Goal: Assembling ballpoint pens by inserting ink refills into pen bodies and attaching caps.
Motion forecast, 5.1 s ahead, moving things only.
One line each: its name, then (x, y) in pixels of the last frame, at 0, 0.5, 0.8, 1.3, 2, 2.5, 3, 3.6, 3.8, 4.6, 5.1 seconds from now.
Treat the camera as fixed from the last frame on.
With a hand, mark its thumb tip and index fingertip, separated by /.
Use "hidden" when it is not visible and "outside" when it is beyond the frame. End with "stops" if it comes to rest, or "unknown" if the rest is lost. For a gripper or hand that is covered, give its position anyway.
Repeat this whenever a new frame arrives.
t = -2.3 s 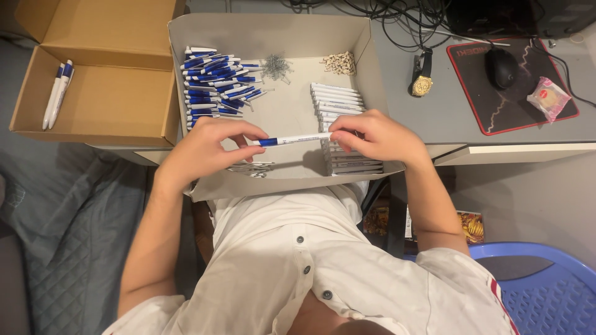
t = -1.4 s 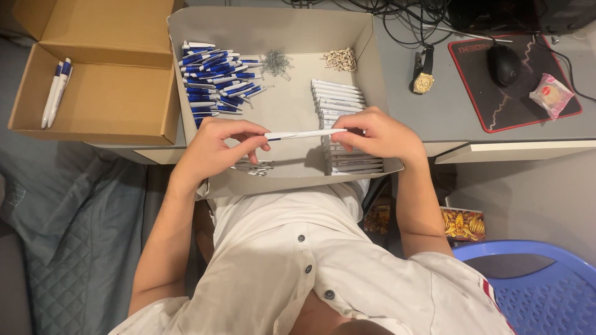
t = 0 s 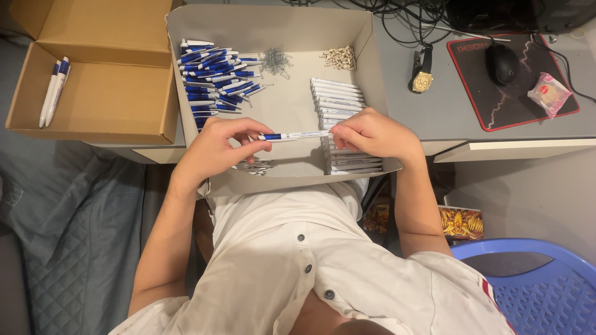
left hand: (265, 147)/(273, 136) (266, 146)/(274, 142) (263, 141)/(272, 145) (263, 142)/(272, 147) (262, 142)/(270, 150) (265, 144)/(277, 133) (267, 147)/(275, 134) (265, 145)/(273, 140) (265, 145)/(273, 142) (265, 143)/(273, 146) (264, 140)/(268, 153)
right hand: (333, 128)/(341, 150) (331, 129)/(347, 147) (332, 130)/(348, 146) (332, 130)/(339, 147) (331, 133)/(327, 138) (333, 133)/(330, 132) (334, 123)/(336, 140) (334, 126)/(334, 139) (333, 127)/(334, 138) (334, 132)/(336, 135) (332, 136)/(335, 132)

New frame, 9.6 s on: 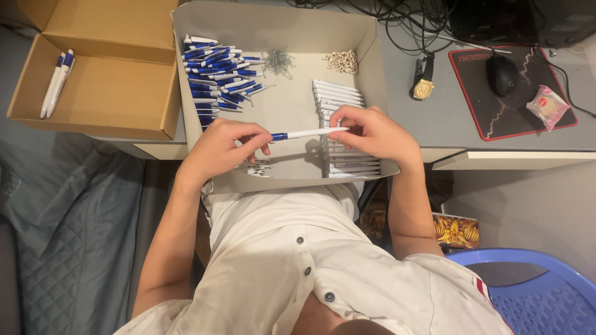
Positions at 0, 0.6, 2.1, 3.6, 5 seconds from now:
left hand: (266, 137)/(272, 148) (267, 146)/(275, 129) (268, 139)/(279, 124) (266, 136)/(272, 146) (268, 139)/(275, 144)

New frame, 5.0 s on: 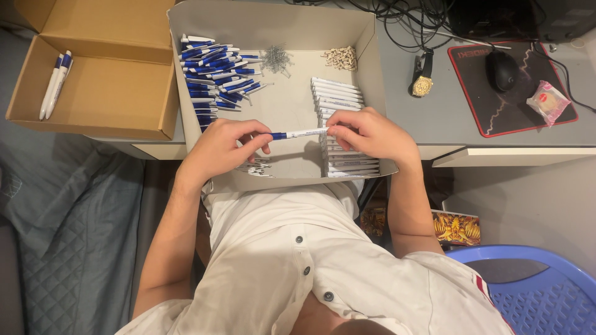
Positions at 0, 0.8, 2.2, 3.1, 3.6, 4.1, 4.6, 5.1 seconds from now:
white pen barrel: (314, 131) (318, 113) (315, 124) stops
blue and white pen cap: (276, 136) (259, 106) (342, 29) (338, 36) hidden hidden hidden hidden
left hand: (267, 139)/(274, 143) (247, 108)/(257, 109) (317, 22)/(333, 18) (313, 20)/(326, 25) (213, 45)/(216, 50) (190, 50)/(189, 50) (182, 52)/(187, 58) (183, 53)/(186, 63)
right hand: (333, 128)/(328, 136) (337, 122)/(328, 121) (332, 130)/(330, 133) stops

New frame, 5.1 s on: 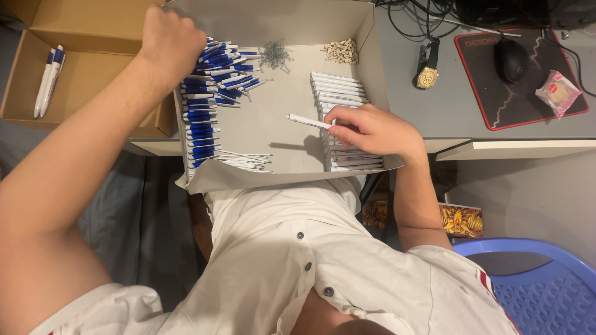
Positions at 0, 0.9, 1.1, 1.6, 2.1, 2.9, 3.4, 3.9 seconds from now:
white pen barrel: (316, 123) (325, 141) (324, 146) hidden hidden hidden hidden hidden
thin white ink refill: hidden hidden hidden hidden (298, 140) (289, 136) (264, 151) (254, 156)
left hand: (179, 47)/(183, 57) (284, 147)/(281, 154) (292, 150)/(291, 154) (283, 143)/(290, 138) (260, 157)/(276, 145) (242, 152)/(254, 146) (223, 145)/(220, 153) (205, 148)/(213, 162)
right hand: (332, 130)/(332, 132) (331, 142)/(322, 129) (322, 152)/(311, 131) (307, 141)/(306, 138) (311, 138)/(319, 139) (314, 129)/(325, 134) (319, 122)/(329, 129) (316, 128)/(322, 132)

